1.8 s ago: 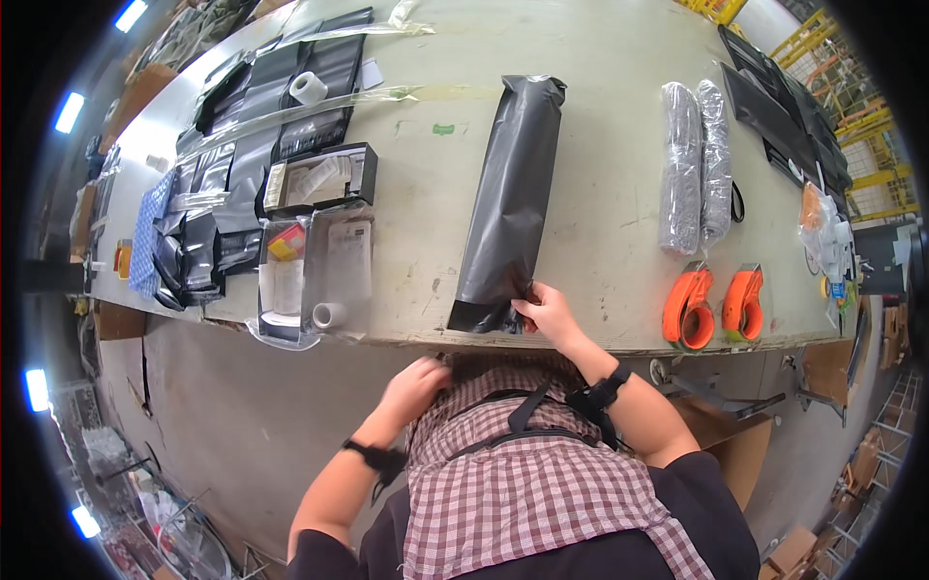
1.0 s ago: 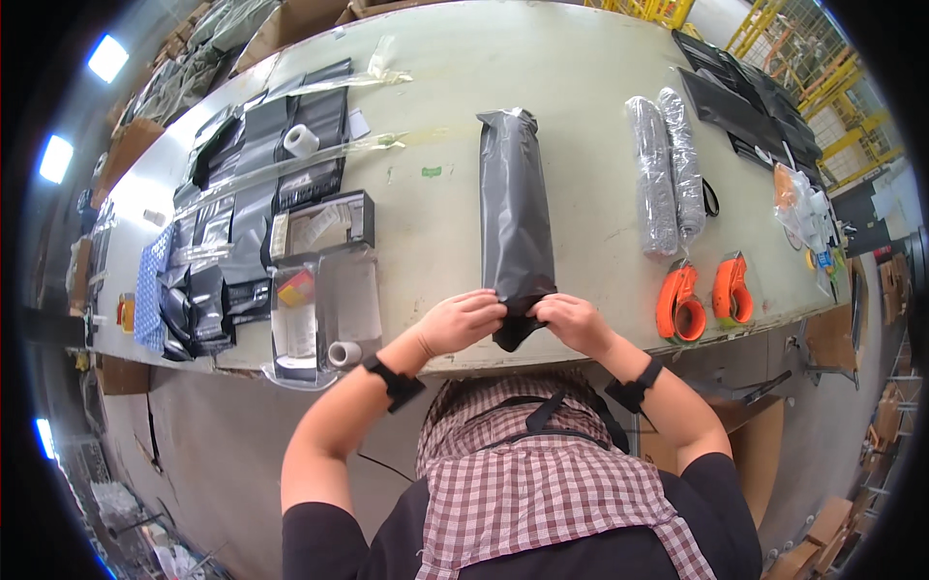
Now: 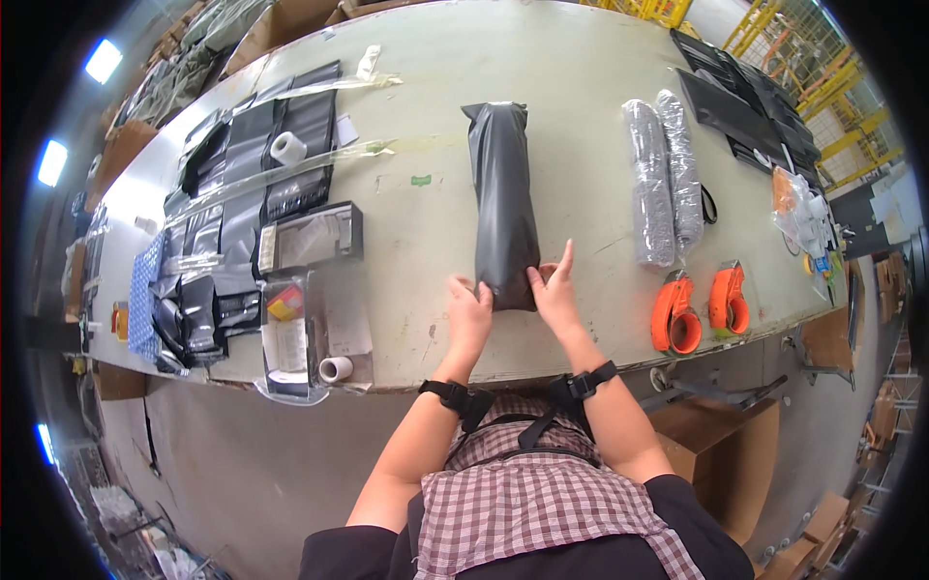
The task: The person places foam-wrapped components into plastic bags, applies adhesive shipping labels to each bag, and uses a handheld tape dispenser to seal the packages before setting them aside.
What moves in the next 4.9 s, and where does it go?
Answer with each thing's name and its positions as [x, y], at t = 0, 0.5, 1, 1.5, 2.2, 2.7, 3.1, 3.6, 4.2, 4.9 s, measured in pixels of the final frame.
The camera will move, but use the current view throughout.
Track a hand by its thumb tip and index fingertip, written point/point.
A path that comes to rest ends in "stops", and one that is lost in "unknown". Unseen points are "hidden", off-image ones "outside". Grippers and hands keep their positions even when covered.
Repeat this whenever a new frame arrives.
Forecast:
dark gray mailer bag: [504, 203] [496, 241] [492, 229] [492, 229] [492, 229] [492, 229] [492, 229] [514, 204] [543, 294] [492, 312]
orange tape dispenser: [674, 316] [674, 316] [674, 316] [674, 316] [674, 316] [674, 316] [674, 316] [674, 316] [637, 354] [546, 414]
white shipping label: [343, 312] [345, 298] [346, 306] [502, 274] [480, 285] [474, 312] [538, 188] [506, 229] [520, 328] [494, 324]
white label backing paper: hidden hidden hidden hidden hidden hidden [369, 493] [314, 471] hidden hidden
left hand: [479, 279]/[469, 280] [379, 299]/[364, 293] [360, 307]/[353, 319] [482, 341]/[483, 332] [486, 338]/[488, 339] [483, 341]/[484, 341] [370, 507]/[367, 510] [518, 244]/[519, 209] [514, 344]/[514, 311] [450, 392]/[452, 396]
right hand: [535, 267]/[553, 243] [547, 314]/[545, 287] [547, 309]/[540, 295] [530, 256]/[525, 253] [505, 278]/[510, 253] [496, 327]/[494, 325] [571, 223]/[555, 205] [539, 280]/[529, 258] [634, 379]/[637, 377] [555, 421]/[569, 411]

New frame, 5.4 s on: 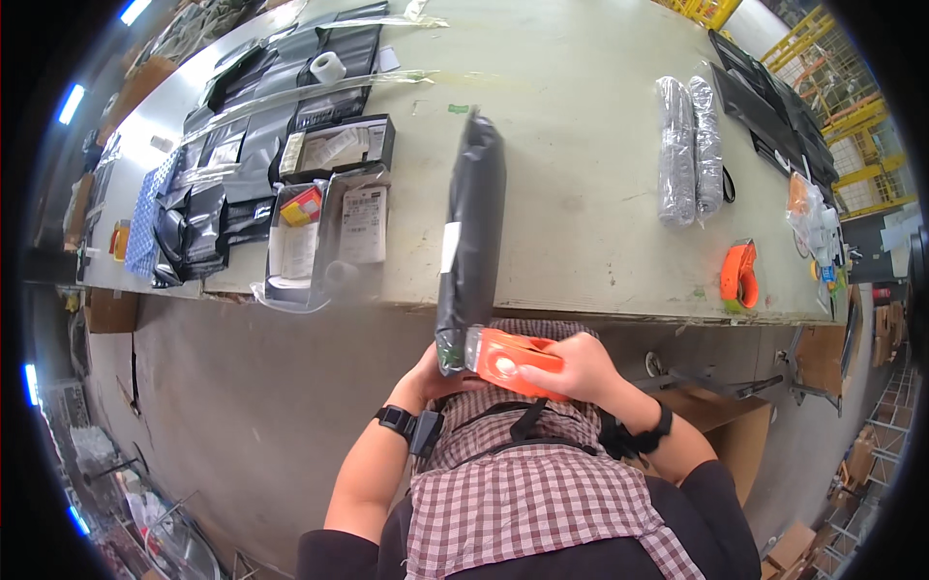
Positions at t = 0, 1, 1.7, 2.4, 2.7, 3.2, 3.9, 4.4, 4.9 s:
dark gray mailer bag: [472, 239] [537, 229] [680, 79] hidden hidden hidden hidden hidden hidden
dark gray mailer bag: hidden hidden hidden hidden [355, 122] [334, 114] [540, 157] [554, 129] [541, 111]
orange tape dispenser: [515, 362] [697, 299] [693, 274] stops
long foam-wrapped component: [675, 151] [675, 151] [675, 151] [655, 180] [655, 216] [649, 215] [625, 291] [602, 284] [574, 256]
left hand: [443, 315]/[479, 325] [475, 295]/[503, 313] [510, 290]/[513, 294] [309, 110]/[314, 102] [338, 113]/[339, 109] [319, 126]/[316, 117] [551, 211]/[552, 197] [563, 189]/[564, 189] [519, 192]/[521, 186]
right hand: [525, 367]/[549, 362] [690, 301]/[697, 312] [605, 230]/[584, 224] [644, 226]/[654, 182] [636, 270]/[653, 226] [628, 271]/[658, 222] [661, 393]/[675, 331] [648, 378]/[642, 318] [599, 335]/[609, 267]

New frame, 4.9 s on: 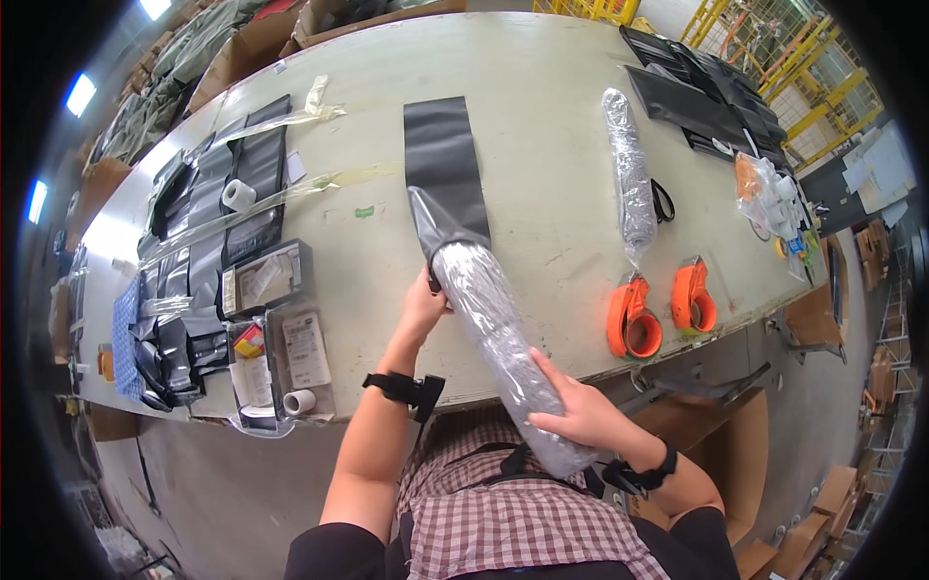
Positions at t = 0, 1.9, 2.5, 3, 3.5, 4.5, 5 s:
dark gray mailer bag: [446, 186] [463, 297] [459, 245] [444, 252] [444, 252] [444, 246] [444, 254]
long foam-wrapped component: [501, 341] [501, 421] hidden hidden hidden hidden hidden
small clear packet: hidden hidden hidden hidden [281, 270] [487, 364] [474, 348]
left hand: [441, 279]/[443, 269] [465, 426]/[466, 420] [478, 371]/[464, 371] [313, 330]/[309, 331] [282, 277]/[276, 270] [466, 376]/[472, 362] [451, 341]/[446, 343]
right hand: [535, 418]/[535, 348] [539, 414]/[536, 407] [476, 351]/[477, 339] [491, 360]/[489, 357] [492, 397]/[490, 395] [491, 377]/[489, 390] [476, 350]/[470, 357]

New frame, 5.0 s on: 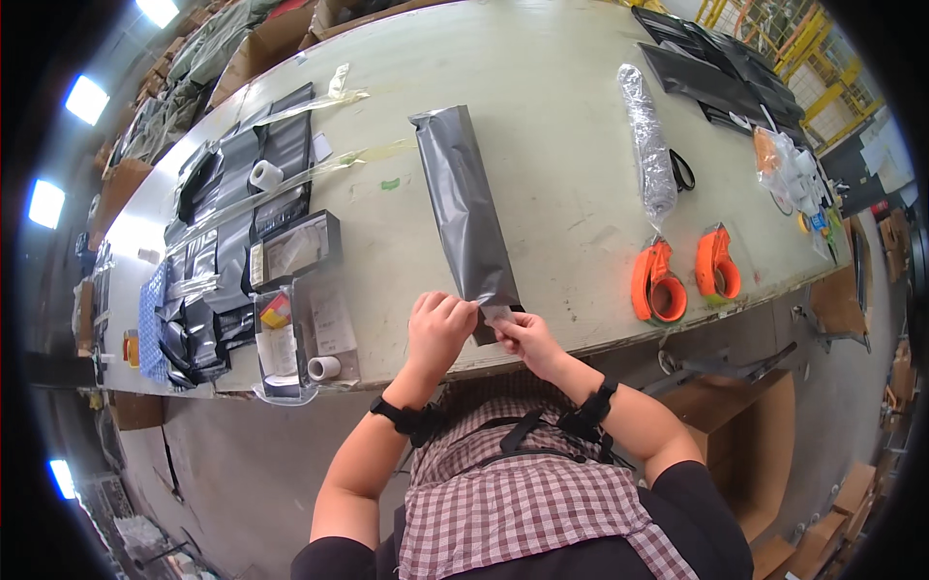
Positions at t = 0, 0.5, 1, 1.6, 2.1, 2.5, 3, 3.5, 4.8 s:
dark gray mailer bag: [466, 220] [464, 215] [465, 225] [467, 222] [477, 228] [470, 217] [459, 205] [470, 244] [447, 254]
white shipping label: [331, 318] [331, 318] [331, 318] [331, 318] [331, 318] [331, 318] [331, 318] [331, 318] [459, 284]
left hand: [474, 305]/[469, 307] [474, 303]/[468, 308] [463, 325]/[448, 300] [519, 334]/[516, 330] [411, 448]/[419, 440] [466, 314]/[469, 313] [441, 262]/[443, 278] [439, 313]/[427, 293] [442, 344]/[448, 341]
right hand: [499, 317]/[494, 324] [497, 301]/[488, 297] [510, 315]/[516, 307] [520, 308]/[516, 324] [548, 304]/[541, 294] [529, 305]/[530, 302] [511, 237]/[522, 248] [517, 301]/[517, 278] [461, 270]/[459, 268]

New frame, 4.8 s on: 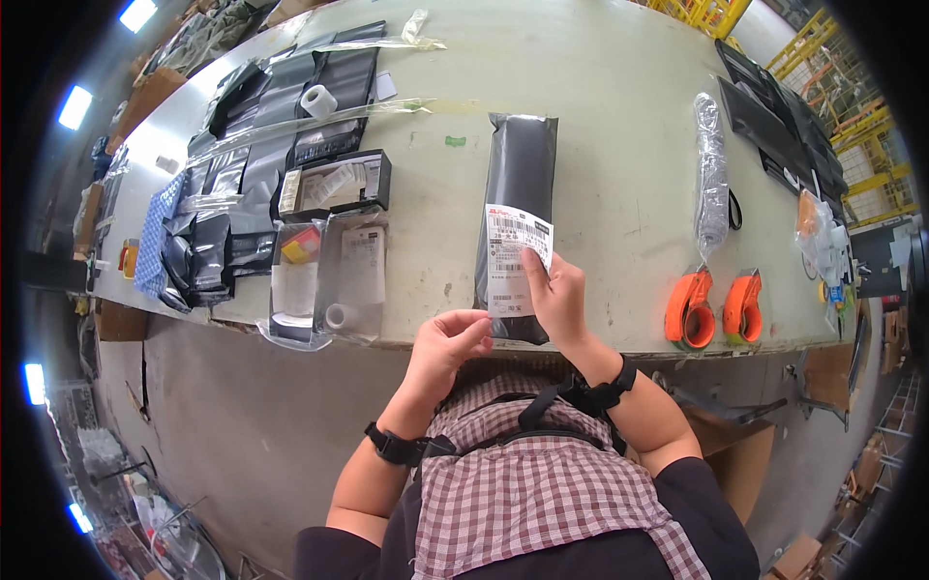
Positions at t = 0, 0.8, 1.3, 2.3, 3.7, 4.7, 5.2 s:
dark gray mailer bag: [520, 196] [520, 196] [520, 196] [518, 251] [477, 254] [531, 234] [553, 231]
orange tape dispenser: [690, 309] [690, 309] [690, 309] [688, 305] [500, 383] [710, 309] [703, 310]
white shipping label: [517, 261] [491, 283] [617, 230] [502, 277] hidden hidden hidden
left hand: [484, 318]/[488, 316] [490, 322]/[492, 324] [374, 402]/[373, 405] [530, 318]/[524, 270] [428, 351]/[479, 352] [496, 312]/[531, 327] [462, 358]/[466, 342]
right hand: [527, 248]/[521, 245] [503, 304]/[510, 289] [617, 226]/[606, 222] [656, 324]/[669, 330] [512, 389]/[528, 380] [681, 327]/[702, 321] [586, 304]/[573, 304]

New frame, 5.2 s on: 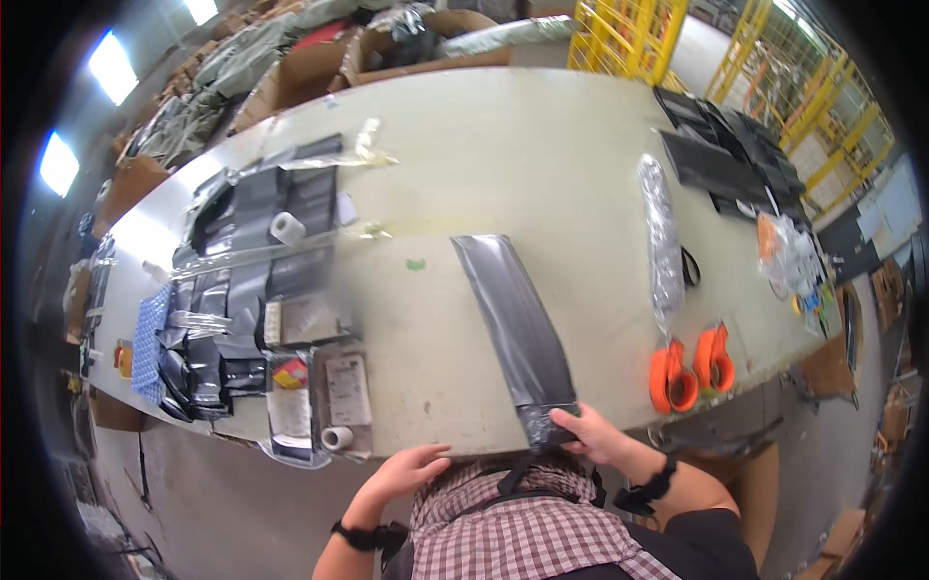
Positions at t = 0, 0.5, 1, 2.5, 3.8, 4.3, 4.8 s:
dark gray mailer bag: [515, 333] [435, 2] hidden hidden hidden hidden hidden
dark gray mailer bag: hidden hidden [321, 278] [481, 281] [514, 343] [492, 287] [493, 285]
long foam-wrapped component: [662, 239] [666, 186] [616, 284] [608, 434] [541, 459] hidden hidden
left hand: [448, 462]/[451, 447] [336, 406]/[344, 407] [307, 271]/[306, 264] [523, 343]/[535, 327] [499, 434]/[497, 432] [472, 395]/[473, 395] [317, 319]/[310, 308]
right hand: [551, 402]/[542, 400] [630, 188]/[648, 165] [610, 339]/[634, 287] [650, 506]/[648, 452] [566, 447]/[564, 445] [503, 393]/[495, 377] [504, 410]/[506, 372]

